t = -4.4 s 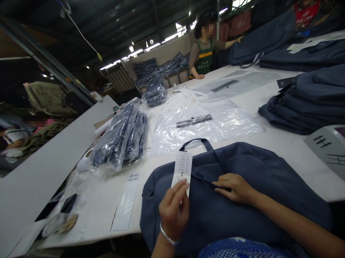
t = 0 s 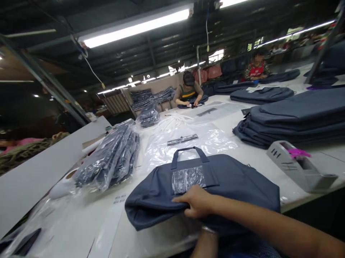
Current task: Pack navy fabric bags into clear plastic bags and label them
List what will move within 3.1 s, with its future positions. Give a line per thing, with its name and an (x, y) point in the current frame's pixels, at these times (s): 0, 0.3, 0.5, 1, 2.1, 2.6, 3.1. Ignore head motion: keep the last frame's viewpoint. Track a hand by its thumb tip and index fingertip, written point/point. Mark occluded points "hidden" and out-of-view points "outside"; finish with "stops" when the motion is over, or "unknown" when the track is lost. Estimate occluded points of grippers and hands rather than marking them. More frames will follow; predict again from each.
navy fabric duffel bag: (208, 192) (203, 197) (207, 197) (204, 194) (208, 184) (207, 178) (210, 170)
right hand: (186, 210)/(172, 198) (189, 230)/(178, 216) (188, 237)/(184, 235) (194, 149)/(197, 143) (181, 158)/(179, 162) (178, 177)/(177, 181) (180, 173)/(178, 175)

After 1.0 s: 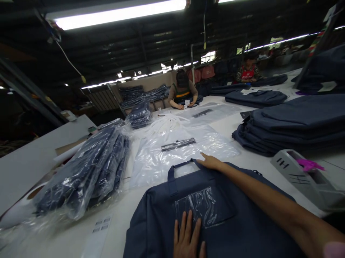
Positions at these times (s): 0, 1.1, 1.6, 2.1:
navy fabric duffel bag: (210, 215) (218, 206) (213, 194) (216, 184)
left hand: (199, 238)/(199, 220) (195, 217)/(200, 210) (180, 168)/(179, 165) (179, 159)/(179, 163)
right hand: (196, 158)/(198, 150) (184, 174)/(180, 179) (179, 195)/(178, 199) (180, 189)/(178, 192)

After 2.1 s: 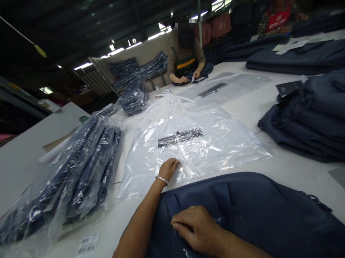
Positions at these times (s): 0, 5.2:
navy fabric duffel bag: (234, 222) outside
clear plastic bag: (190, 147) (192, 204)
left hand: (178, 161)/(179, 165) outside
right hand: (176, 227)/(173, 230) (294, 245)/(273, 223)

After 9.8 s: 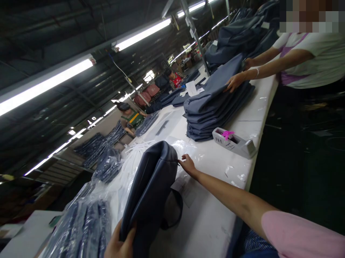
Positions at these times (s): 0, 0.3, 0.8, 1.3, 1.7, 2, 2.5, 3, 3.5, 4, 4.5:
navy fabric duffel bag: (151, 195) (149, 199) (145, 200) (150, 197) (153, 197) (151, 198) (155, 196) (150, 198) (140, 202) (138, 207) (139, 209)
clear plastic bag: (148, 179) (146, 182) (143, 185) (147, 183) (148, 183) (147, 182) (151, 182) (147, 184) (138, 187) (136, 191) (136, 193)
left hand: (134, 223)/(128, 217) (130, 226)/(126, 220) (126, 227)/(121, 222) (133, 222)/(127, 218) (134, 224)/(127, 220) (135, 222)/(126, 220) (137, 218)/(130, 214) (133, 221)/(127, 216) (121, 225)/(113, 222) (124, 224)/(115, 220) (127, 225)/(118, 219)
right hand: (178, 160)/(181, 157) (173, 164)/(174, 164) (173, 166)/(175, 167) (177, 156)/(177, 154) (175, 157)/(175, 158) (178, 153)/(178, 155) (182, 158)/(182, 152) (178, 164)/(178, 164) (171, 168)/(172, 167) (172, 177)/(173, 177) (172, 173)/(173, 171)

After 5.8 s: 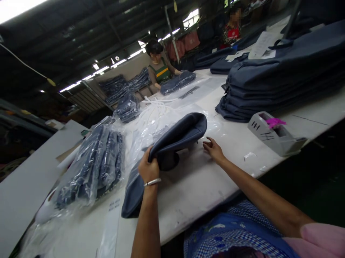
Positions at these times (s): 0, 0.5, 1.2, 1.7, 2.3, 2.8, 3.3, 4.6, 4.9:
navy fabric duffel bag: (162, 152) (164, 156) (179, 165) (174, 167) (171, 153) (165, 137) hidden (173, 164) (174, 163)
clear plastic bag: (156, 145) (159, 146) (172, 155) (169, 158) (164, 144) (131, 140) (124, 138) (167, 161) (169, 160)
left hand: (155, 155)/(152, 146) (161, 163)/(160, 149) (154, 194)/(155, 183) (181, 193)/(175, 180) (119, 215)/(118, 209) (137, 155)/(128, 153) (128, 156)/(132, 152) (151, 223)/(144, 212) (179, 182)/(182, 163)
right hand: (203, 144)/(205, 138) (174, 159)/(167, 163) (179, 181)/(181, 176) (175, 179)/(175, 178) (183, 156)/(180, 153) (183, 145)/(185, 140) unknown

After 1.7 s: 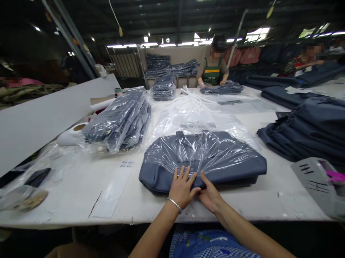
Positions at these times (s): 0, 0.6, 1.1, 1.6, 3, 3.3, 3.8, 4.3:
navy fabric duffel bag: (202, 161) (207, 147) (210, 130) hidden (202, 158) (206, 158) (222, 160) (214, 152)
clear plastic bag: (201, 150) (204, 136) (178, 115) (174, 110) (197, 153) (203, 152) (216, 153) (204, 147)
left hand: (200, 189)/(197, 173) (139, 175)/(138, 169) (177, 132)/(167, 125) (166, 128)/(170, 127) (173, 199)/(170, 185) (202, 177)/(215, 163) (214, 184)/(222, 165) (211, 165)/(213, 152)
right hand: (200, 172)/(197, 172) (220, 157)/(218, 152) (231, 146)/(234, 143) unknown

